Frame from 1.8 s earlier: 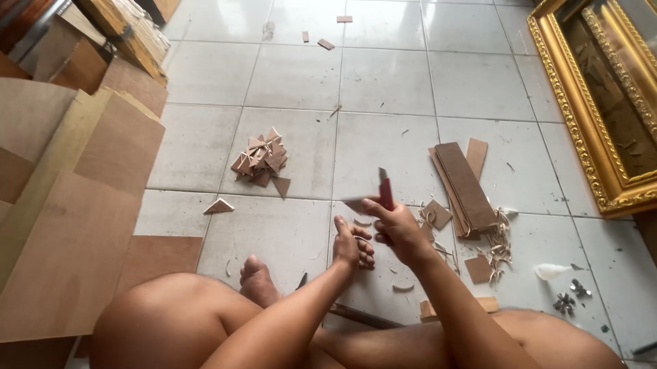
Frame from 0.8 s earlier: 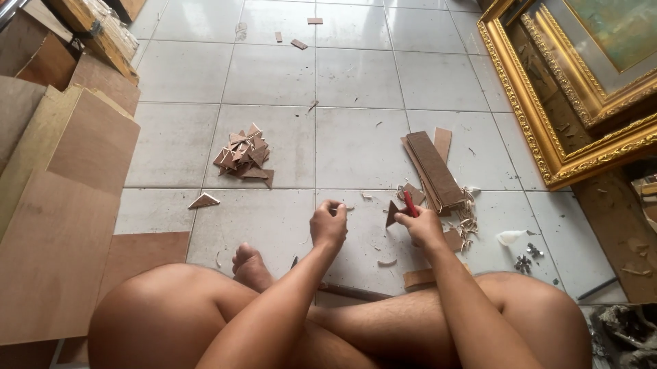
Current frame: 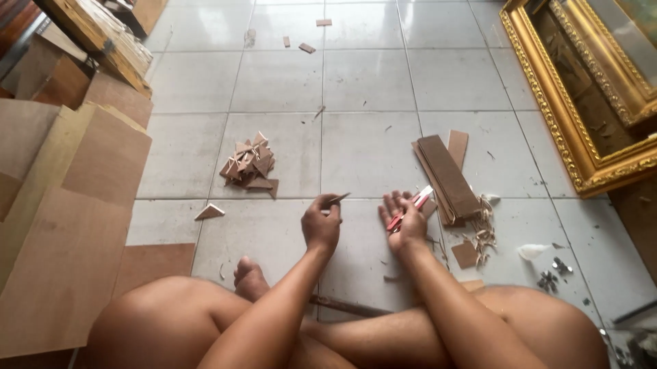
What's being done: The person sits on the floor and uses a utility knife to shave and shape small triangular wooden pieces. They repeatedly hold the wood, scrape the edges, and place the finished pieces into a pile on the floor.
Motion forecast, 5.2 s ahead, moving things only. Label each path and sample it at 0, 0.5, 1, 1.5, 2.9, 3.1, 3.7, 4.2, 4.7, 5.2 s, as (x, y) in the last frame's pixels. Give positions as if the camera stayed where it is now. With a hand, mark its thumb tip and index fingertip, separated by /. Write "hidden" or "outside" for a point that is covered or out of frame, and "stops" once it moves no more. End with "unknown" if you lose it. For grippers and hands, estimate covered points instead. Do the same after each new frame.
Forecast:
red utility knife: (408, 210) (389, 211) (396, 221) (366, 225) (373, 230) (371, 229) (376, 231) (400, 217) (387, 214) (393, 210)
small triangular wooden piece: (338, 199) (363, 216) (350, 214) (353, 220) (354, 222) (353, 222) (351, 218) (365, 215) (356, 218) (362, 211)
left hand: (332, 204)/(337, 198) (355, 218)/(366, 208) (352, 217)/(355, 215) (351, 221)/(355, 220) (352, 222)/(355, 226) (351, 223)/(353, 226) (350, 220)/(352, 221) (369, 217)/(367, 215) (363, 221)/(363, 216) (351, 213)/(355, 209)
right hand: (400, 200)/(405, 194) (368, 218)/(371, 219) (385, 229)/(388, 231) (374, 235)/(376, 236) (373, 244)/(380, 246) (379, 240)/(383, 242) (379, 239)/(384, 242) (381, 215)/(383, 229) (366, 212)/(370, 215) (368, 217)/(375, 213)

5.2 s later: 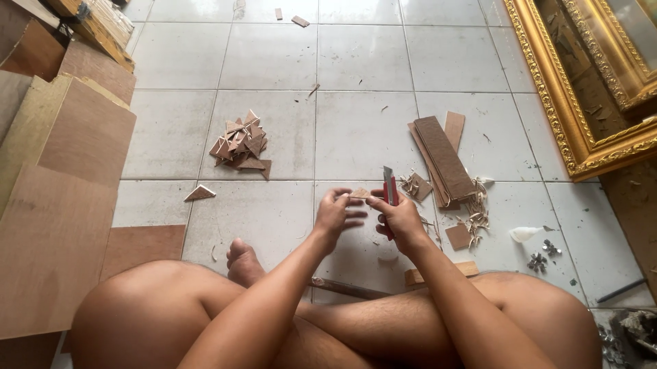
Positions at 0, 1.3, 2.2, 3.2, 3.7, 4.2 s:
red utility knife: (390, 193) (372, 210) (368, 224) (364, 223) stops
small triangular wooden piece: (359, 194) (344, 209) (348, 215) stops
left hand: (348, 195)/(352, 192) (343, 202)/(347, 212) (339, 211)/(348, 225) (342, 208)/(342, 221) (343, 209)/(342, 221) (338, 211)/(348, 220)
right hand: (365, 199)/(372, 196) (364, 221)/(365, 218) (364, 216)/(380, 247) (361, 213)/(378, 237) (360, 214)/(377, 243) (358, 209)/(376, 231)

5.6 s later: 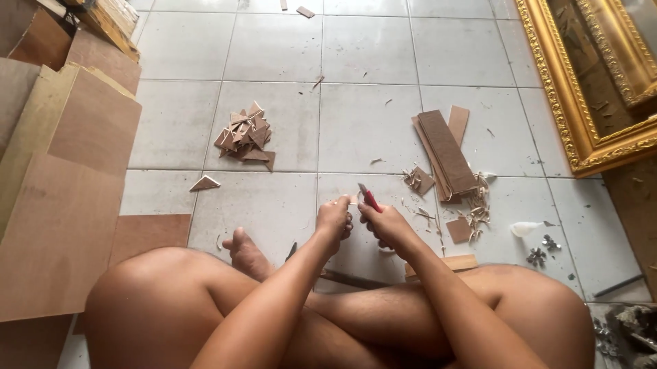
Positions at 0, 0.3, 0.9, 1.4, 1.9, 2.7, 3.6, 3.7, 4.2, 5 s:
red utility knife: (370, 200) (375, 216) (372, 221) stops
right hand: (358, 204)/(361, 221) (365, 203)/(380, 239) (359, 209)/(378, 243) stops

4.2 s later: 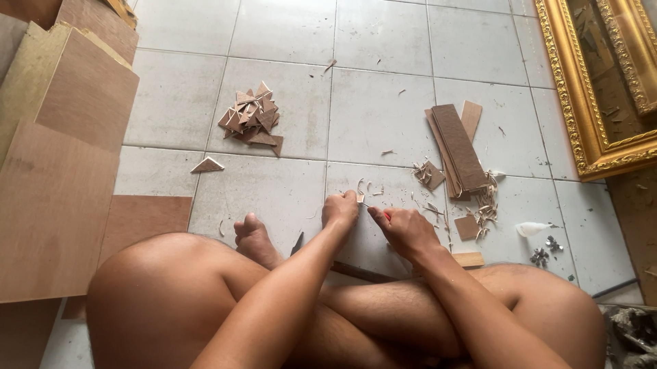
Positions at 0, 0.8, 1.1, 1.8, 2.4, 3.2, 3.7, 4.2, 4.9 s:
red utility knife: (384, 215) (381, 215) (382, 210) (379, 205) (347, 151) (453, 170) (438, 172) (478, 157) (508, 132)
small triangular wooden piece: (359, 199) (362, 198) (360, 199) (356, 192) (329, 156) (282, 123) stops
small square plywood piece: (430, 176) (430, 176) (430, 176) (430, 176) (430, 176) (430, 176) (443, 174) (459, 171) (485, 136)
left hand: (351, 195)/(356, 206) (353, 195)/(353, 205) (353, 195)/(354, 204) (347, 193)/(357, 206) (285, 195)/(308, 199) (343, 184)/(359, 203) (341, 184)/(342, 190) (391, 188)/(353, 169) (400, 180)/(380, 149)
right hand: (373, 203)/(389, 238) (368, 203)/(385, 236) (374, 196)/(388, 230) (376, 195)/(389, 221) (325, 158)/(329, 173) (429, 180)/(432, 179) (437, 188)/(438, 176) (471, 178)/(469, 174) (495, 148)/(491, 145)

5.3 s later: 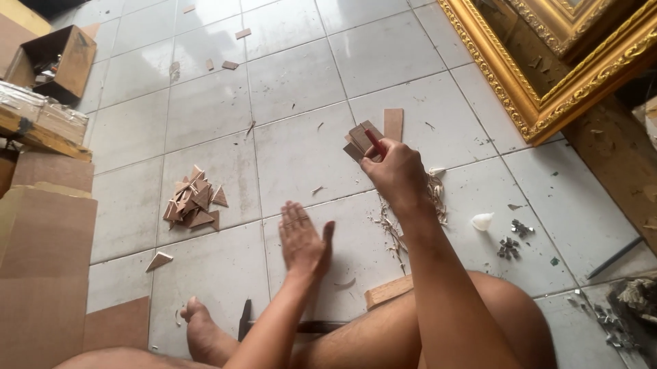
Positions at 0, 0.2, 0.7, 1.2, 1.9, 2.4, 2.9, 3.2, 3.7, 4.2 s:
red utility knife: (375, 142) (362, 157) (367, 151) (351, 177) (332, 224) (295, 216) (289, 218) (288, 219) stops
small square plywood piece: (353, 153) (345, 169) (351, 160) (328, 187) (303, 236) (291, 226) (287, 222) stops
left hand: (336, 221)/(299, 205) (384, 218)/(348, 197) (324, 193)/(291, 182) (382, 247)/(376, 222) (294, 253)/(303, 234) (282, 237)/(282, 234) (284, 234)/(282, 232) (285, 232)/(283, 232) (281, 234)/(274, 232) (283, 233)/(273, 231)
right hand: (366, 161)/(366, 157) (355, 176)/(357, 174) (363, 169)/(362, 166) (334, 191)/(340, 191) (312, 228)/(330, 224) (295, 226)/(306, 225) (293, 227)/(302, 225) (292, 227)/(301, 225) (294, 227)/(301, 224) (296, 237)/(302, 232)

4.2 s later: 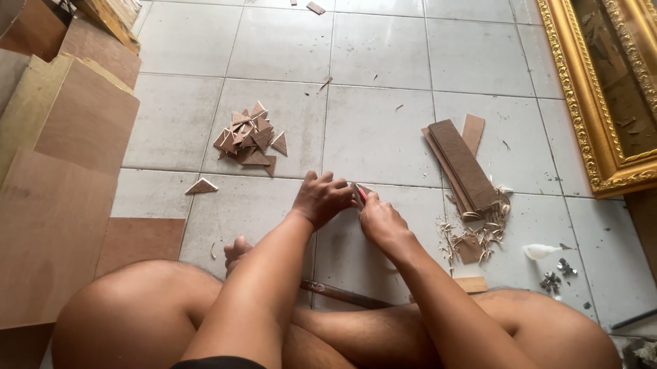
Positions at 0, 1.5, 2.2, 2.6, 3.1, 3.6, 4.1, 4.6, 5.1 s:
red utility knife: (361, 195) (395, 196) (368, 195) (365, 195) (364, 196) (363, 195) (368, 208) (377, 234) (424, 200)
small square plywood piece: (357, 195) (358, 191) (362, 197) (359, 197) (359, 198) (358, 196) (365, 198) (360, 196) (323, 258)
left hand: (352, 201)/(344, 197) (356, 196)/(360, 193) (355, 209)/(353, 208) (354, 205)/(351, 205) (358, 208)/(349, 206) (360, 206)/(347, 205) (359, 205)/(346, 202) (357, 204)/(348, 199) (332, 265)/(320, 218)
right hand: (370, 210)/(371, 207) (391, 206)/(393, 206) (370, 207)/(378, 206) (369, 206)/(375, 205) (370, 207)/(375, 205) (369, 206)/(374, 206) (375, 221)/(380, 221) (382, 247)/(389, 248) (409, 214)/(409, 211)

